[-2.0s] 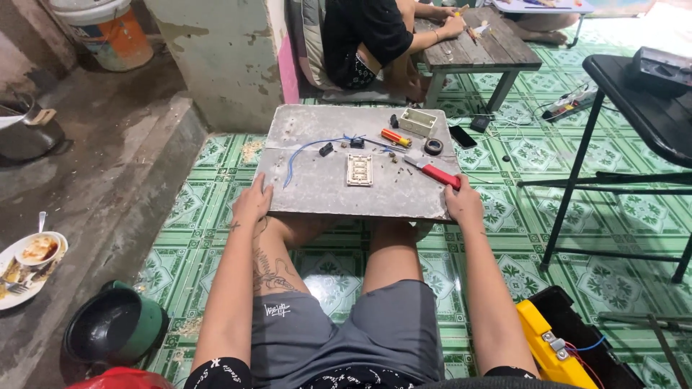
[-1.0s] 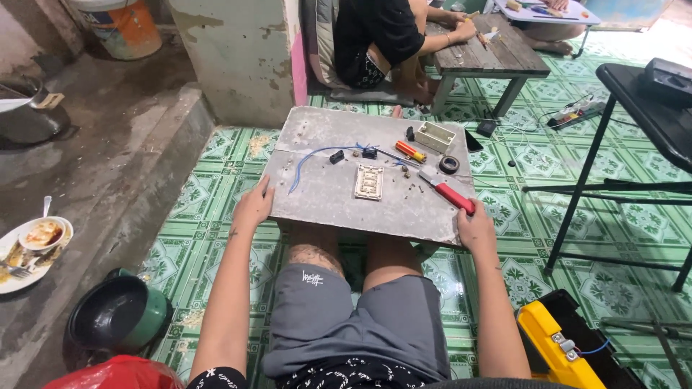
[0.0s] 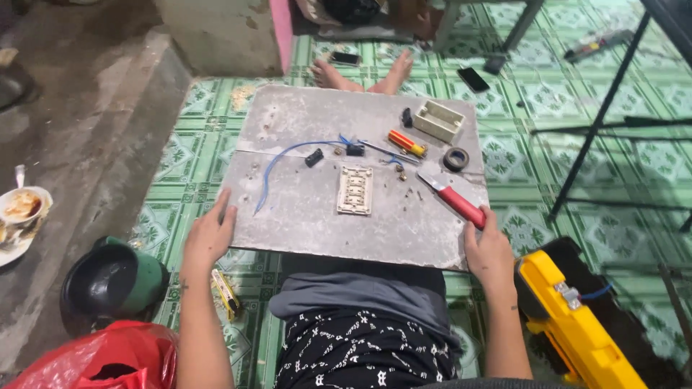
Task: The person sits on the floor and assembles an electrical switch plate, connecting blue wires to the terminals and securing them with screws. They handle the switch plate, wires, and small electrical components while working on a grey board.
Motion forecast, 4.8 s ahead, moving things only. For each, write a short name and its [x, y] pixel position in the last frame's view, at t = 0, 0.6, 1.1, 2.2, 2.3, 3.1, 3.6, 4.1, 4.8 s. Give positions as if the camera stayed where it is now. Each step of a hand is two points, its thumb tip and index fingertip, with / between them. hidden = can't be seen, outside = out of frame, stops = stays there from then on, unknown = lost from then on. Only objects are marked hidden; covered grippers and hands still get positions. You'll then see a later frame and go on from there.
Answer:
grey board: [355, 176] [342, 181] [345, 181] [346, 182] [345, 183] [352, 184] [364, 207] stops
yellow toolbox: [578, 319] [578, 319] [578, 319] [585, 314] [583, 315] [597, 322] stops
red-handled knife: [454, 201] [470, 201] [474, 234] stops
black switch module: [355, 150] [355, 150] [355, 150] [355, 150] [355, 150] [355, 150] [355, 150] [355, 150] [379, 177]
left hand: [234, 208]/[229, 191] [237, 216]/[226, 197] [228, 221]/[221, 202] [221, 226]/[216, 206] [224, 231]/[219, 210] [228, 234]/[222, 215] [240, 256]/[230, 232] [293, 231]/[272, 203] [375, 184]/[372, 178]
right hand: [468, 224]/[479, 210] [478, 228]/[494, 208] [492, 268]/[502, 241] [569, 233]/[577, 237] [559, 236]/[563, 239] [495, 244]/[496, 220] [516, 278]/[516, 257] [452, 240]/[443, 218] [398, 194]/[393, 184]

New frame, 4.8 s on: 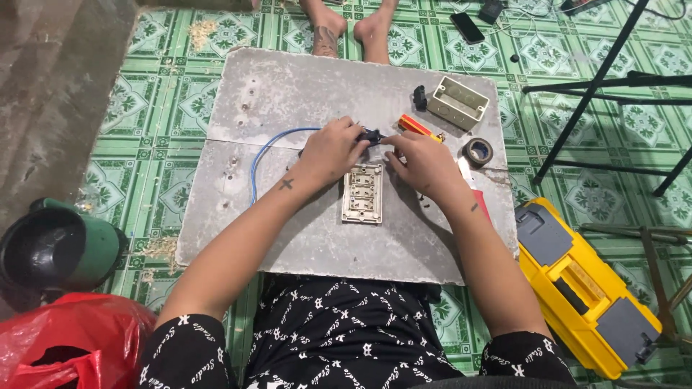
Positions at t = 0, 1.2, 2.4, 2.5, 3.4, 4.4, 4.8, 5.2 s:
left hand: [365, 144]/[361, 137] [373, 139]/[379, 135] [360, 125]/[367, 135] [360, 125]/[368, 134] [353, 119]/[362, 121] [365, 125]/[368, 125] [366, 124]/[369, 124] [371, 129]/[372, 129]
right hand: [391, 155]/[385, 144] [388, 154]/[383, 145] [371, 152]/[372, 148] [370, 155]/[374, 149] [387, 135]/[381, 129] [393, 135]/[387, 126] [392, 139]/[392, 127] [390, 142]/[389, 129]

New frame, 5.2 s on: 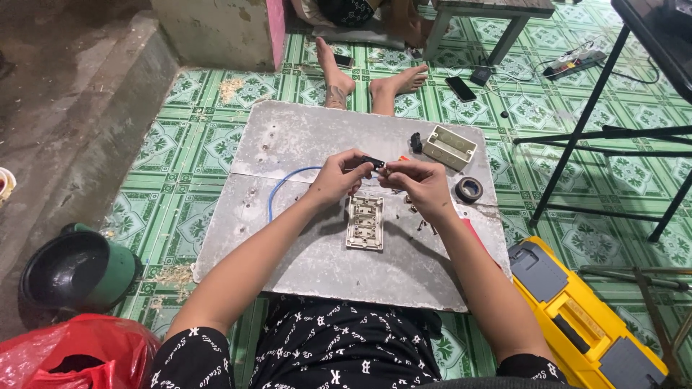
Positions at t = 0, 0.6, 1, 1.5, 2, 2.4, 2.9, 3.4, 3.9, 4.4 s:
left hand: [372, 164]/[374, 164] [374, 167]/[374, 165] [375, 172]/[377, 169] [364, 158]/[378, 162] [374, 175]/[368, 170] [382, 193]/[368, 169] [384, 196]/[375, 165] [378, 186]/[367, 165] [379, 186]/[369, 163] [373, 187]/[369, 163]
right hand: [389, 175]/[388, 164] [383, 181]/[386, 170] [393, 167]/[397, 157] [393, 167]/[393, 159] [392, 169]/[393, 161] [386, 173]/[388, 167] [383, 174]/[384, 172] [377, 181]/[377, 177] stops

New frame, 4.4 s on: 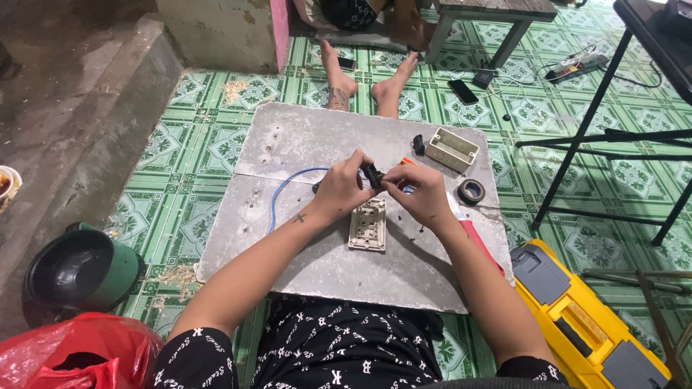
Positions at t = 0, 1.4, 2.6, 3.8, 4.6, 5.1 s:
small brass terminal: hidden [410, 200] [391, 177] [381, 181] hidden hidden
left hand: [376, 189]/[372, 166] [373, 180]/[378, 155] [366, 182]/[388, 176] [371, 180]/[387, 182] [374, 185]/[383, 169] [375, 186]/[380, 163]
right hand: [382, 183]/[383, 179] [411, 203]/[410, 200] [393, 184]/[393, 171] [379, 184]/[380, 182] [381, 183]/[378, 175] [382, 185]/[384, 186]

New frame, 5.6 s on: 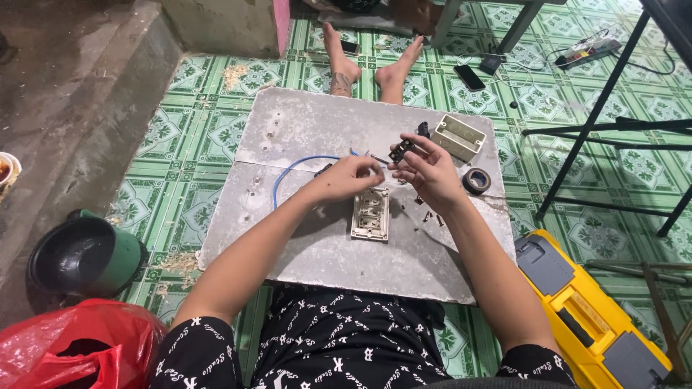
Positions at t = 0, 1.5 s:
left hand: [382, 180]/[382, 181] [354, 240]/[370, 188]
right hand: [406, 155]/[402, 135] [397, 167]/[398, 148]

